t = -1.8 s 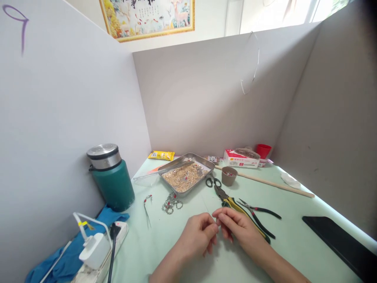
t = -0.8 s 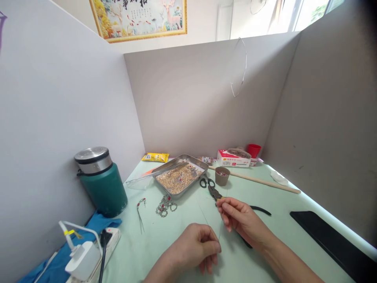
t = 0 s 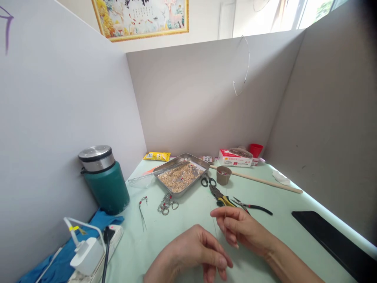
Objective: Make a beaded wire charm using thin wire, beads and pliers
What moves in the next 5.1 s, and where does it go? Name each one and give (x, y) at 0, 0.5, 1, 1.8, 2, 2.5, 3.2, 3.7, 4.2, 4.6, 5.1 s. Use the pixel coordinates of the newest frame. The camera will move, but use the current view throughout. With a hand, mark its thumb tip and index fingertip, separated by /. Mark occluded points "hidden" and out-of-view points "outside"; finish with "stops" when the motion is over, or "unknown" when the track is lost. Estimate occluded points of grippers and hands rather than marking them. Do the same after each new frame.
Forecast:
thin silver wire: (216, 230) (218, 234) (213, 238) (203, 233) (196, 227) hidden hidden hidden hidden hidden hidden
yellow and green combination pliers: (226, 202) (226, 202) (226, 202) (226, 202) (224, 206) (214, 212) (205, 219) (210, 218) (204, 221) stops
left hand: (227, 263)/(231, 266) (229, 266)/(231, 267) (214, 217)/(213, 215) (202, 209)/(203, 213) (199, 205)/(199, 211) (188, 201)/(188, 204) (184, 202)/(185, 204) (188, 204)/(190, 208) (187, 208)/(190, 211) stops
right hand: (222, 219)/(213, 215) (219, 220)/(219, 224) (213, 224)/(215, 232) (220, 207)/(221, 213) (222, 213)/(226, 198) (226, 206)/(215, 207) (229, 240)/(209, 208) (232, 237)/(210, 207) (226, 240)/(204, 212) (221, 238)/(204, 211) (215, 239)/(201, 217)

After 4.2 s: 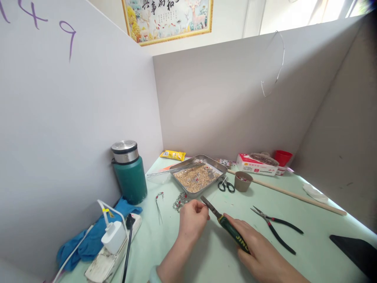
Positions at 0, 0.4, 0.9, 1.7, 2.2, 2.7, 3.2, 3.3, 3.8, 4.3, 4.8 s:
thin silver wire: hidden hidden hidden (204, 209) (206, 213) (208, 213) (217, 213) (225, 222) (219, 236) (222, 224) (227, 226)
yellow and green combination pliers: (227, 225) (226, 225) (226, 225) (226, 225) (231, 222) (228, 231) (238, 214) (245, 219) stops
left hand: (204, 209)/(207, 213) (203, 210)/(207, 214) (203, 208)/(207, 214) (205, 208)/(205, 212) (206, 205)/(206, 209) (210, 202)/(212, 210) (214, 201)/(222, 207) (226, 209)/(233, 218) (198, 190)/(211, 193) (222, 205)/(224, 206) (222, 215)/(218, 202)
right hand: (246, 250)/(222, 216) (240, 247)/(222, 215) (234, 246)/(219, 220) (236, 245)/(224, 229) (240, 240)/(225, 222) (243, 249)/(225, 220) (236, 220)/(231, 213) (231, 222)/(226, 227) (226, 229)/(225, 237) (225, 226)/(229, 237) (233, 223)/(234, 232)

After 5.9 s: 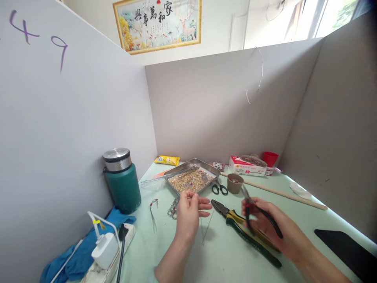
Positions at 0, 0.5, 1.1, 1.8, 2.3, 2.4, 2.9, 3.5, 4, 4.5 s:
thin silver wire: (202, 223) (203, 224) (210, 214) (211, 214) (211, 215) (213, 221) (205, 221) (206, 222) (205, 223) (207, 217)
black and red needle-nose pliers: (253, 208) (227, 228) (225, 227) (226, 226) (221, 231) (219, 233) (225, 228) stops
left hand: (198, 192)/(196, 196) (197, 197)/(197, 203) (204, 202)/(203, 208) (207, 204)/(204, 209) (212, 215)/(210, 217) (213, 220)/(212, 222) (204, 200)/(200, 206) (203, 202)/(199, 207) (202, 204)/(199, 207) (205, 205)/(203, 209)
right hand: (254, 203)/(244, 204) (224, 226)/(218, 228) (221, 224)/(219, 236) (220, 225)/(224, 238) (220, 234)/(222, 244) (222, 239)/(222, 247) (221, 225)/(217, 233) (219, 227)/(219, 239) (219, 228)/(226, 243) (220, 228)/(227, 244)

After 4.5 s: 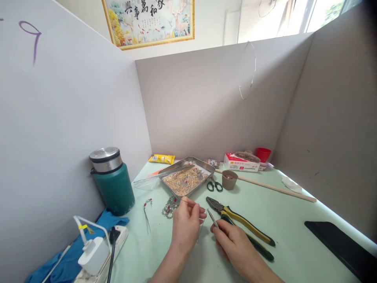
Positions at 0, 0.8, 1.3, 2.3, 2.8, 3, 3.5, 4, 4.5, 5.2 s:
thin silver wire: (201, 215) (204, 214) (204, 213) (198, 224) (200, 224) (208, 220) (208, 223) (196, 226) stops
black and red needle-nose pliers: (217, 228) (217, 227) (216, 228) (232, 217) (249, 218) (249, 218) (249, 218) (245, 215) (213, 217) (213, 220)
left hand: (199, 203)/(197, 207) (201, 207)/(201, 210) (201, 207)/(202, 211) (190, 202)/(188, 205) (197, 205)/(197, 209) (205, 215)/(208, 221) (206, 213)/(207, 217) (197, 200)/(196, 205) (195, 200)/(196, 206) (188, 197)/(189, 203)
right hand: (215, 226)/(221, 241) (216, 227)/(223, 241) (216, 227)/(220, 241) (230, 218)/(229, 217) (222, 213)/(216, 212) (210, 220)/(207, 225) (214, 220)/(214, 231) (245, 214)/(248, 221) (215, 217)/(205, 214) (214, 218)/(217, 239)

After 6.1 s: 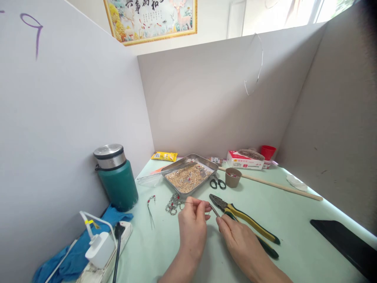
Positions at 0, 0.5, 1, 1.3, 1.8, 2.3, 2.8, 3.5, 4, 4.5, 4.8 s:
thin silver wire: (206, 208) (206, 208) (207, 208) (207, 209) (206, 216) (205, 213) (205, 218) (200, 219) (211, 212) (213, 220) (208, 210)
black and red needle-nose pliers: (220, 219) (221, 219) (221, 219) (221, 220) (222, 219) (218, 223) (218, 227) (229, 228) (235, 238) stops
left hand: (204, 201)/(205, 206) (205, 203)/(208, 207) (205, 202)/(207, 208) (204, 202)/(206, 207) (204, 199)/(206, 204) (204, 202)/(207, 210) (205, 202)/(206, 213) (192, 193)/(194, 205) (213, 214)/(216, 225) (198, 234)/(202, 230) (191, 226)/(195, 223)
right hand: (219, 218)/(225, 236) (220, 219)/(224, 235) (220, 218)/(225, 235) (220, 218)/(224, 235) (221, 216)/(226, 235) (218, 220)/(224, 239) (217, 225)/(222, 237) (226, 223)/(232, 225) (214, 217)/(215, 228) (221, 215)/(222, 223) (220, 218)/(221, 226)

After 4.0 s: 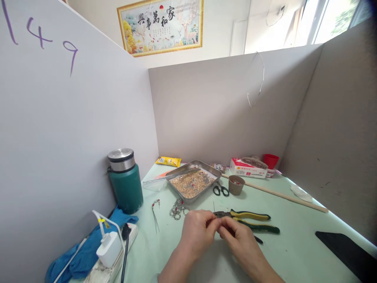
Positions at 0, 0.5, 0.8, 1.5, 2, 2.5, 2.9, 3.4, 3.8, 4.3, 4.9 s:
thin silver wire: (216, 218) (217, 226) (212, 216) (223, 220) (223, 220) (224, 220) (223, 221) (224, 225) (222, 225) (221, 221) (221, 217)
left hand: (218, 219)/(220, 231) (202, 240)/(206, 236) (195, 231)/(199, 228) (218, 214)/(218, 218) (222, 217)/(221, 222) (227, 223)/(226, 227) (223, 218)/(221, 222) (229, 225)/(223, 228) (226, 218)/(219, 223) (223, 216)/(218, 222) (219, 213)/(216, 218)
right hand: (219, 223)/(219, 234) (225, 221)/(225, 229) (224, 224)/(225, 232) (229, 217)/(229, 224) (228, 219)/(229, 226) (225, 217)/(227, 224) (226, 216)/(226, 221) (227, 216)/(227, 223) (222, 224)/(225, 226) (225, 219)/(224, 220) (231, 214)/(223, 216)

